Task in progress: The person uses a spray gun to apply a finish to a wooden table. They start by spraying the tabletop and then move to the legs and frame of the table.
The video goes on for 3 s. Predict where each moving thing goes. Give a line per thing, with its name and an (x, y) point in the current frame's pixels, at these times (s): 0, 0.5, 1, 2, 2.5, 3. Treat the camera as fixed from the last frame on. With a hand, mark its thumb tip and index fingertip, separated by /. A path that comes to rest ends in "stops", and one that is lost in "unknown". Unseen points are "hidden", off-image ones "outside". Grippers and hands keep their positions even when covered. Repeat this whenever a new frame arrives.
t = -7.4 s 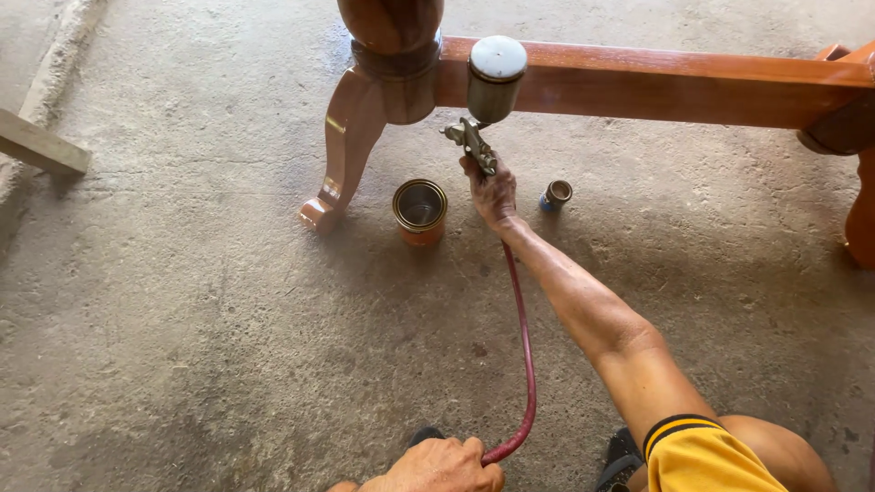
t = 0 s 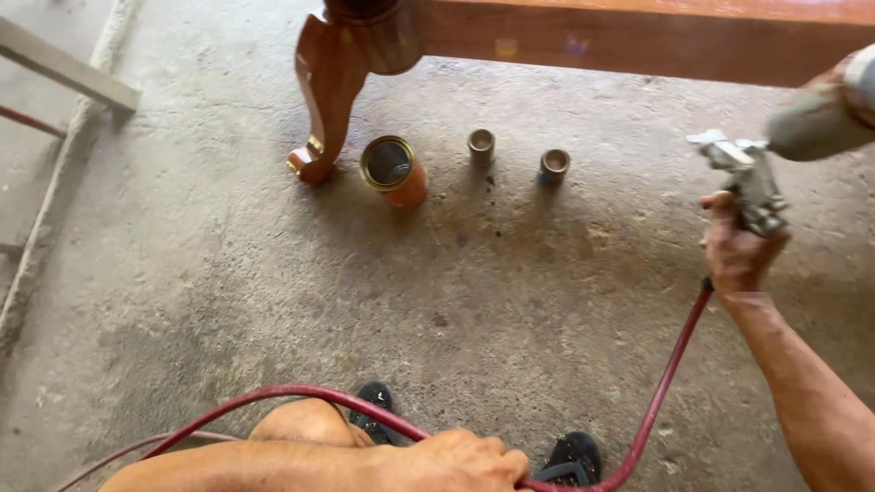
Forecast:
metal spray gun with paint cup: (768, 153) (550, 111) (520, 113) (485, 124) (405, 165) (509, 117)
red air hose: (645, 426) (551, 391) (481, 380) (492, 396) (485, 418) (452, 374)
left hand: outside/(503, 482) outside/(457, 486) (411, 482)/(413, 470) (409, 485)/(390, 466) unknown
right hand: (723, 194)/(711, 204) (523, 155)/(527, 156) (500, 131)/(510, 132) (459, 157)/(463, 154) (403, 206)/(417, 196) (476, 153)/(485, 154)

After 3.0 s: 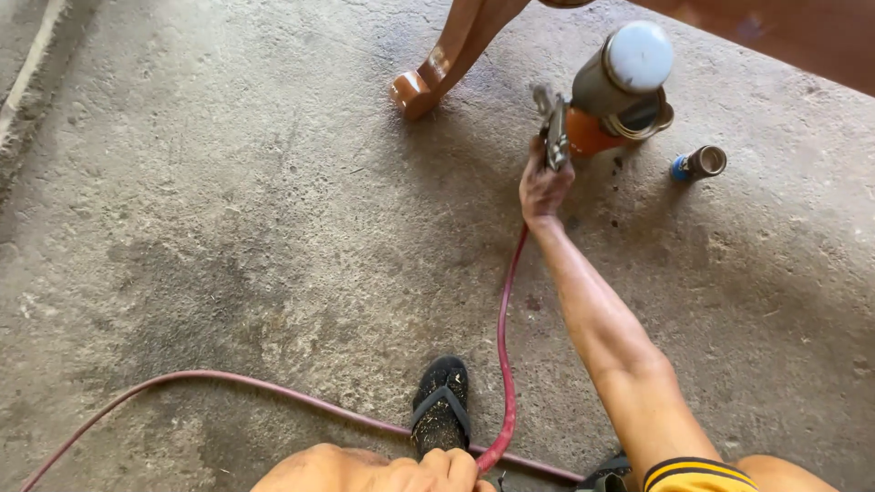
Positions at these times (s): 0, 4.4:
metal spray gun with paint cup: (581, 107) outside
red air hose: (507, 390) (498, 355)
left hand: (469, 484)/(436, 471) (423, 485)/(443, 465)
right hand: (535, 139)/(540, 141) outside

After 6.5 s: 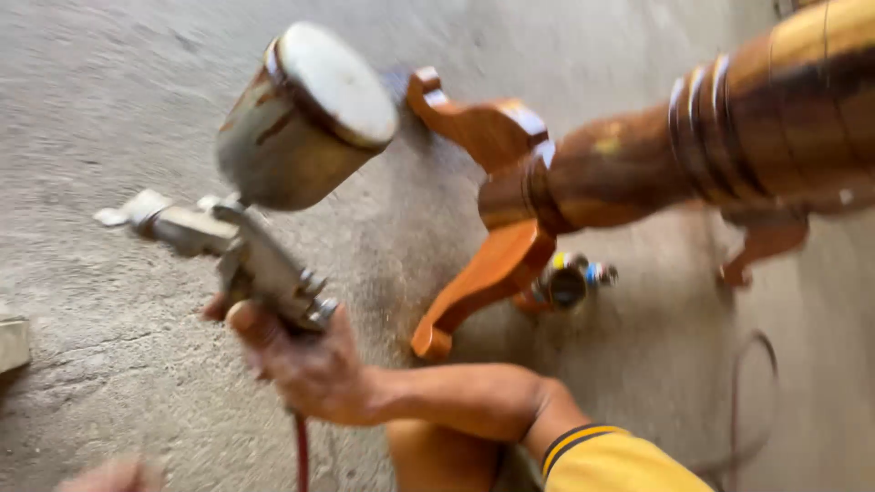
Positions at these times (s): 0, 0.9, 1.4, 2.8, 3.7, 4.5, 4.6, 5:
metal spray gun with paint cup: (267, 205) (394, 240) (485, 314) outside (710, 211) (594, 219) (584, 223) (542, 230)
red air hose: (301, 454) outside outside (467, 364) (442, 373) (401, 375) (394, 375) (382, 372)
left hand: (125, 434)/(144, 401) (344, 184)/(344, 224) (414, 203)/(442, 217) (353, 391)/(356, 358) (301, 370)/(319, 367) (274, 378)/(291, 374) (272, 376)/(286, 374) (265, 371)/(280, 371)
right hand: (243, 309)/(221, 303) (312, 304)/(320, 308) (395, 350)/(391, 321) (842, 205)/(839, 184) (627, 209)/(637, 225) (533, 222)/(548, 240) (524, 225)/(536, 243) (493, 232)/(501, 249)

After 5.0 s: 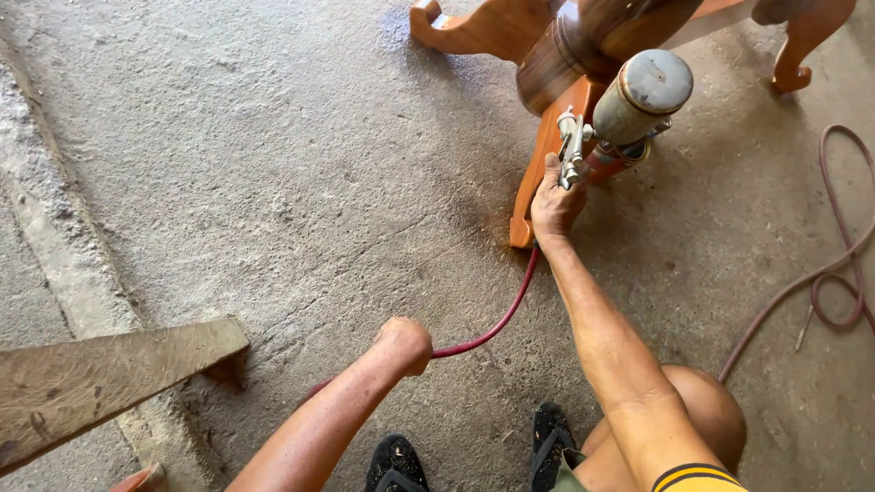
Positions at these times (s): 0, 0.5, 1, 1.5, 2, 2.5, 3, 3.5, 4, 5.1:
metal spray gun with paint cup: (597, 130) (560, 138) (561, 133) (638, 74) (719, 21) outside (684, 42) (530, 113) (505, 93) (483, 104)
red air hose: (503, 321) (489, 322) (495, 318) (518, 295) (549, 285) (582, 259) (578, 288) (454, 291) (447, 272) (457, 251)
left hand: (403, 362)/(412, 358) (404, 366)/(413, 358) (414, 362)/(420, 354) (430, 363)/(443, 352) (462, 362)/(473, 353) (499, 349)/(507, 340) (482, 346)/(486, 333) (377, 315)/(369, 307) (366, 294)/(368, 293) (373, 264)/(375, 265)
right hand: (550, 153)/(562, 167) (520, 162)/(538, 175) (525, 158)/(540, 171) (583, 104)/(606, 111) (651, 55)/(674, 55) outside (644, 89)/(645, 101) (491, 142)/(507, 138) (475, 119)/(492, 124) (476, 105)/(494, 103)

